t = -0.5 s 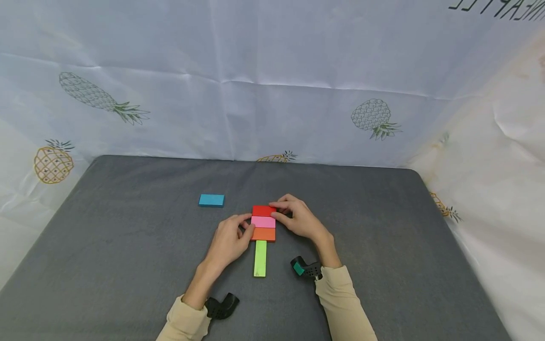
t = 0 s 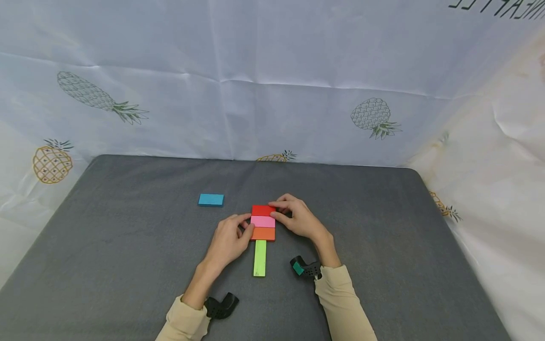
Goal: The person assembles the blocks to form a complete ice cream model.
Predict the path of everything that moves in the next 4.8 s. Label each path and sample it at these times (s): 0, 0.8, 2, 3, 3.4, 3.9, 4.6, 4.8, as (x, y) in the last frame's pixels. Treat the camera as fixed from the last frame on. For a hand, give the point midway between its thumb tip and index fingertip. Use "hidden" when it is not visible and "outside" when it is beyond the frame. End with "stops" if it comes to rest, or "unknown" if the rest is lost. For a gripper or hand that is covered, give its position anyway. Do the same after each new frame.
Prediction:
blue rectangular block: (211, 200) (211, 200) (211, 200) (211, 200) (211, 200) (212, 200) (243, 195) (251, 196)
left hand: (251, 224) (251, 225) (234, 214) (204, 200) (203, 200) (204, 201) (235, 196) (243, 196)

